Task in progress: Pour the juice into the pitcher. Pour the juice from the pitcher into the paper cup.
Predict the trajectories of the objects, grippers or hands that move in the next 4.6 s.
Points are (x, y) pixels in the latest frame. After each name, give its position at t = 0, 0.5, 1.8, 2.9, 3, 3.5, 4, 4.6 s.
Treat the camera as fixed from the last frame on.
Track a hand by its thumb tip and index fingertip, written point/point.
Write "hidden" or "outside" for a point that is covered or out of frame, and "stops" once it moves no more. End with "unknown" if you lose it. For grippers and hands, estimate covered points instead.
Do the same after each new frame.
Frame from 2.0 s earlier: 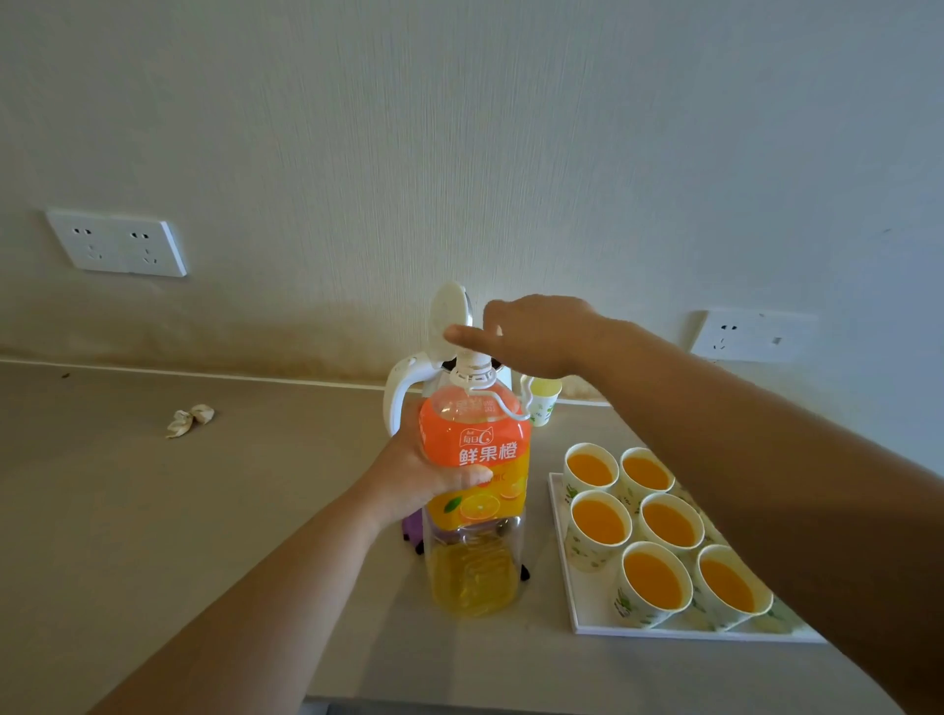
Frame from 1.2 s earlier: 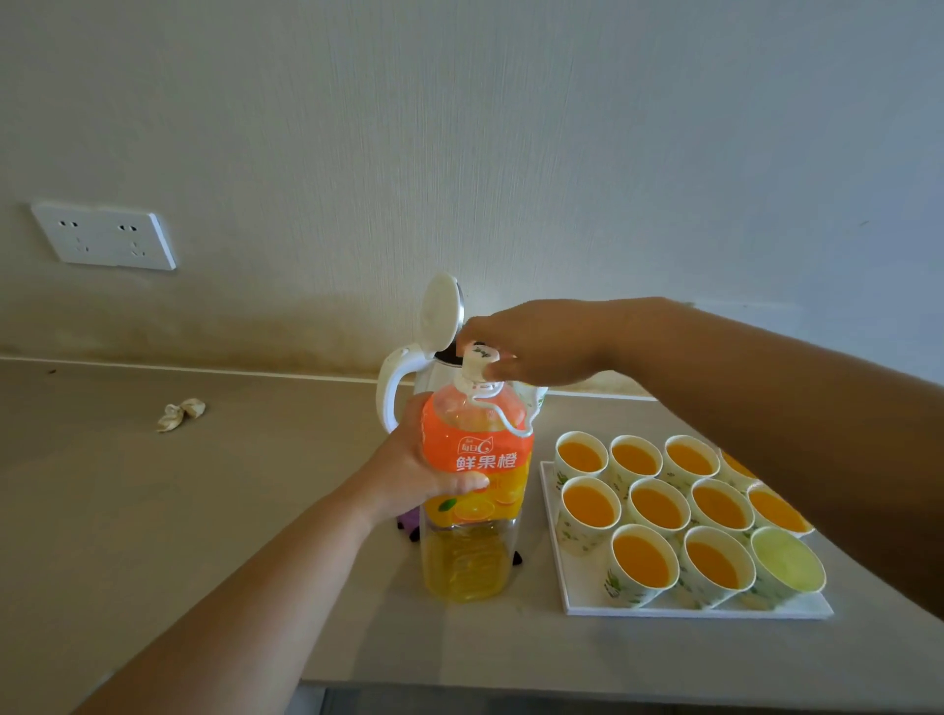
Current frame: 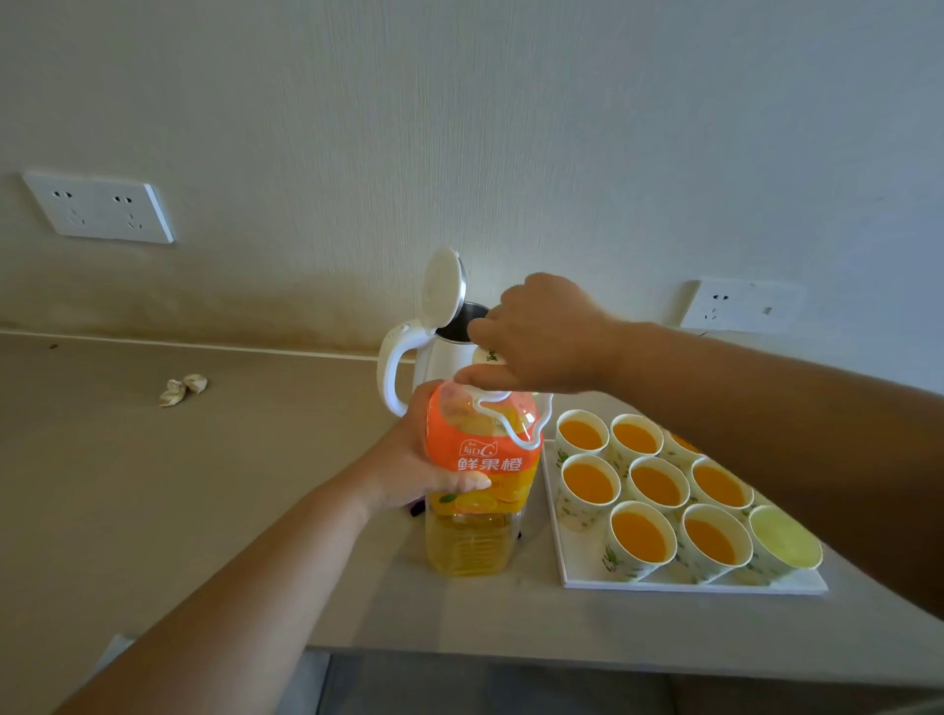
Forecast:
orange juice bottle: (478, 478) (482, 473) (362, 297) (382, 306) stops
white bottle cap: (491, 360) (480, 355) (348, 209) (378, 217) stops
left hand: (495, 483)/(469, 387) (501, 476)/(464, 393) (380, 298)/(315, 249) (419, 335)/(404, 320) (418, 344)/(409, 332) (416, 353)/(408, 335) (416, 380)/(425, 365) (441, 345)/(437, 328)
right hand: (449, 363)/(490, 341) (456, 340)/(506, 364) (358, 199)/(361, 227) (429, 265)/(427, 244) (444, 277)/(451, 245) (468, 319)/(484, 299) (399, 343)/(404, 371) (464, 356)/(477, 359)

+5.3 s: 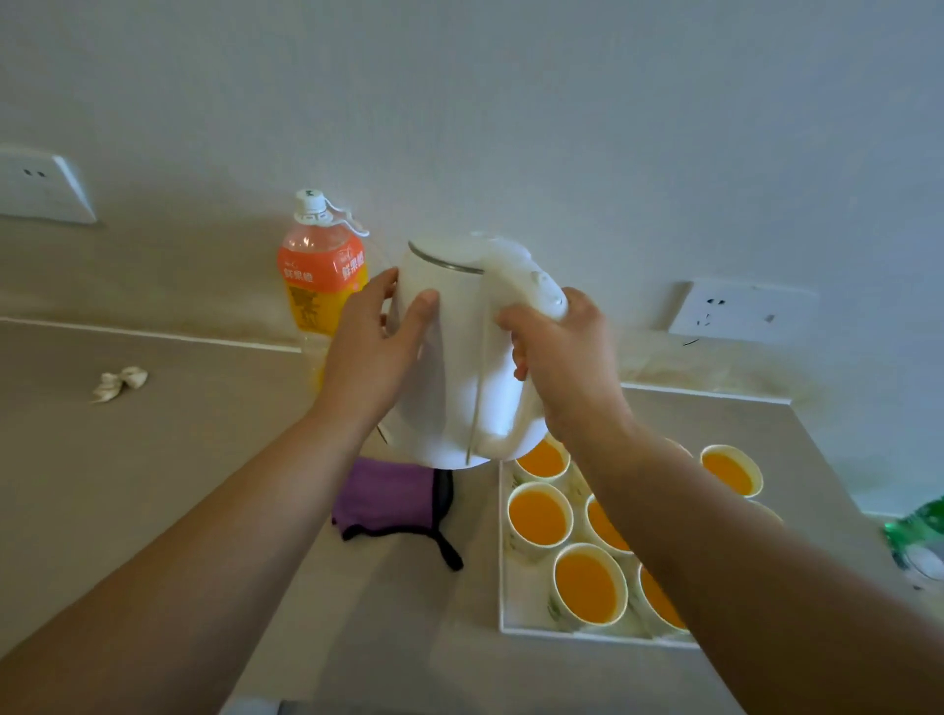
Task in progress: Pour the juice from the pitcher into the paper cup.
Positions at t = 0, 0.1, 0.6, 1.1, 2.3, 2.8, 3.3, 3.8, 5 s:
white kettle pitcher: (459, 354) (487, 351) (657, 422) (857, 527) outside outside outside outside outside
left hand: (430, 289)/(424, 268) (456, 275)/(449, 260) (636, 365)/(557, 300) (845, 423)/(764, 314) outside outside outside/(935, 569) outside/(911, 557) outside/(925, 548)
right hand: (502, 317)/(523, 322) (541, 295)/(568, 310) (761, 292)/(788, 321) outside outside outside outside outside outside

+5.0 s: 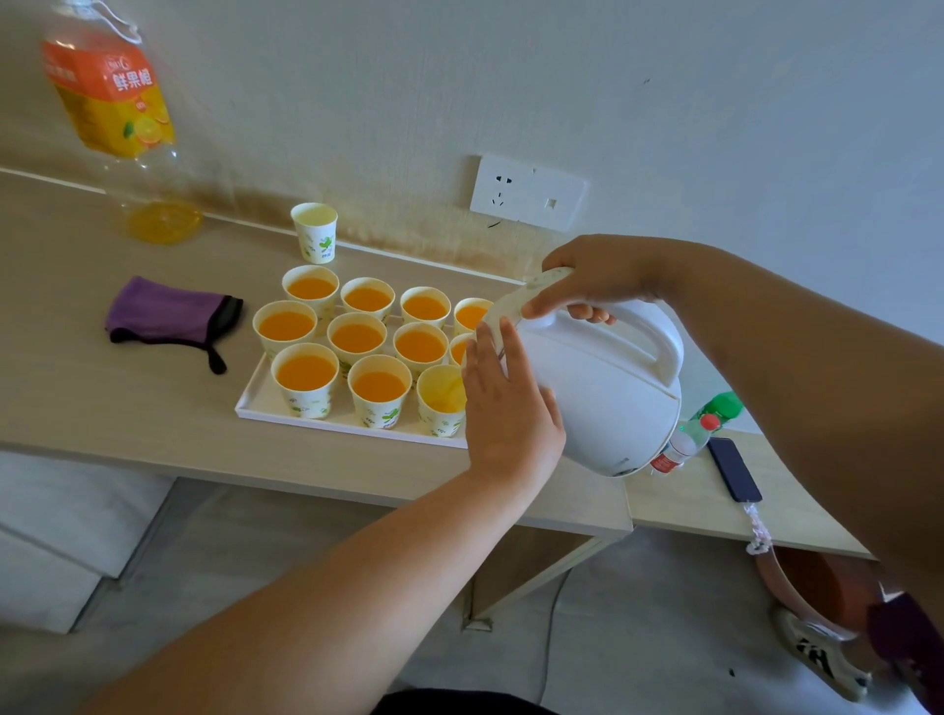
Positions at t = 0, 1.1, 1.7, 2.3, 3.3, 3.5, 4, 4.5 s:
white kettle pitcher: (588, 383) (602, 368) (605, 364) (602, 362) (602, 355) stops
left hand: (548, 373)/(499, 308) (555, 371)/(502, 305) (555, 372)/(502, 306) (558, 372)/(502, 303) (560, 366)/(501, 295) (559, 363)/(499, 293) stops
right hand: (518, 307)/(550, 308) (516, 306)/(554, 295) (514, 302)/(556, 292) (512, 300)/(555, 291) (511, 295)/(555, 287) (512, 294)/(554, 283) (512, 290)/(552, 282) (510, 286)/(552, 279)

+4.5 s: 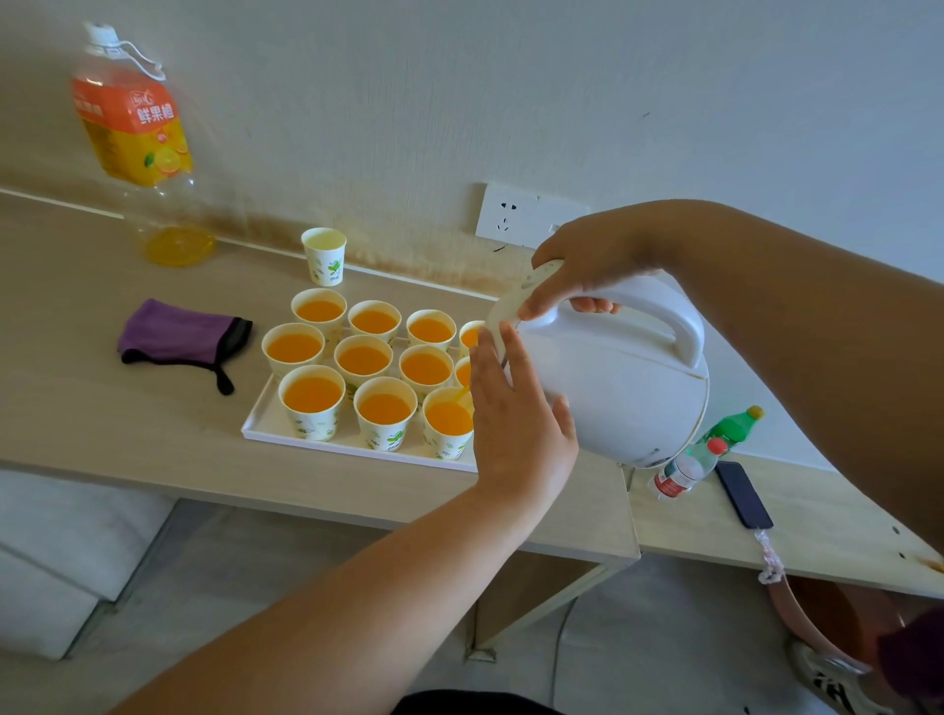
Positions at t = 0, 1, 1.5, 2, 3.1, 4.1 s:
white kettle pitcher: (608, 376) (604, 380) (593, 384) (581, 404) (490, 423) (491, 402)
left hand: (564, 381)/(501, 315) (559, 387)/(497, 316) (549, 389)/(486, 322) (559, 401)/(501, 329) (462, 404)/(419, 324) (457, 377)/(409, 309)
right hand: (515, 313)/(557, 306) (505, 315)/(549, 307) (492, 322)/(532, 313) (523, 321)/(559, 322) (411, 288)/(460, 310) (389, 271)/(442, 292)

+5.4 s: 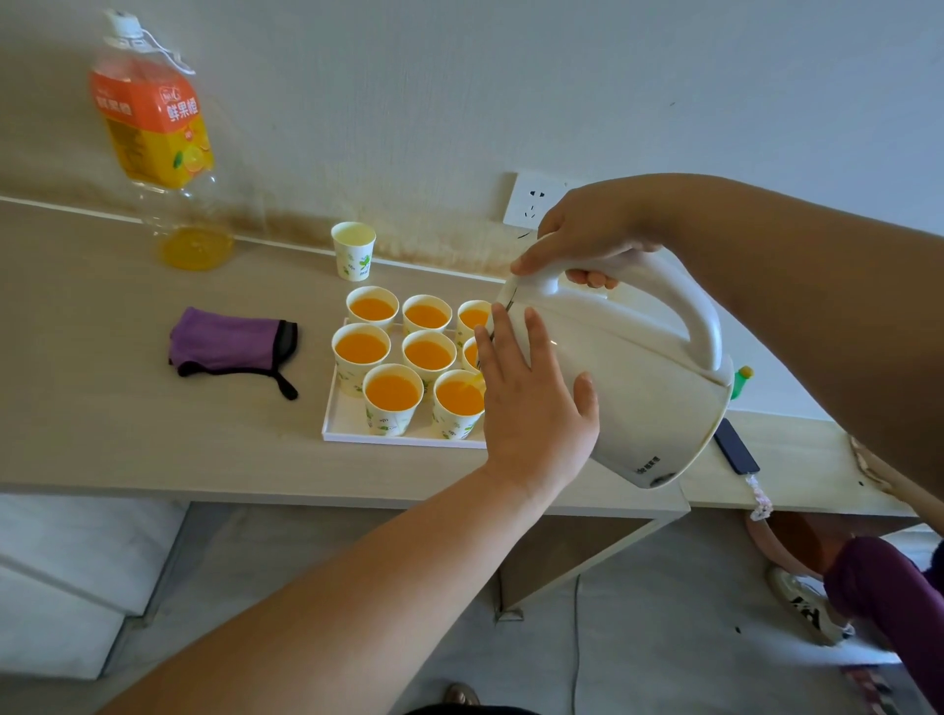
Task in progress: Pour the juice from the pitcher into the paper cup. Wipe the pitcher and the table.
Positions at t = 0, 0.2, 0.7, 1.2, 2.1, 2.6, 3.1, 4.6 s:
white kettle pitcher: (624, 377) (621, 376) (614, 384) (591, 408) (304, 312) (209, 275) (79, 244) (133, 155)
purple cloth with black trim: (232, 342) (232, 342) (232, 342) (232, 342) (232, 342) (232, 342) (229, 340) (204, 105)
left hand: (587, 357)/(525, 298) (583, 360)/(522, 298) (574, 368)/(518, 302) (568, 362)/(534, 308) (343, 150)/(321, 208) (188, 162)/(170, 207) (2, 188)/outside (20, 111)/(13, 145)
right hand: (510, 267)/(556, 281) (505, 267)/(554, 281) (505, 271)/(557, 283) (548, 295)/(577, 308) (270, 254)/(261, 218) (308, 260)/(289, 248) (228, 352)/(218, 317) (184, 107)/(184, 44)

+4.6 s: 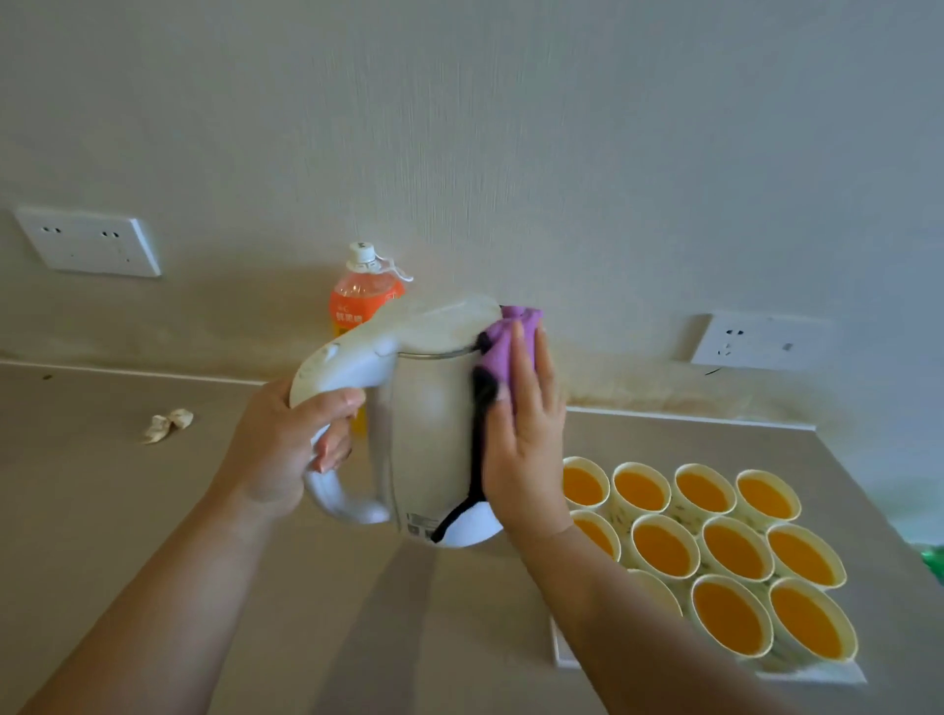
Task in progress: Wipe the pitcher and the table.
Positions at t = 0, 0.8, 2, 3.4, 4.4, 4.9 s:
white kettle pitcher: (440, 420) (399, 422) (334, 414) (376, 403) (461, 384) (457, 384)
purple cloth with black trim: (504, 361) (507, 463) (441, 490) (454, 535) (446, 535) (446, 535)
left hand: (359, 401)/(344, 428) (257, 356)/(259, 382) (249, 409)/(241, 433) (326, 391)/(309, 416) (431, 383)/(407, 358) (415, 396)/(386, 392)
right hand: (491, 370)/(489, 310) (460, 377)/(452, 415) (445, 450)/(442, 457) (448, 543)/(449, 514) (494, 386)/(503, 372) (482, 387)/(496, 373)

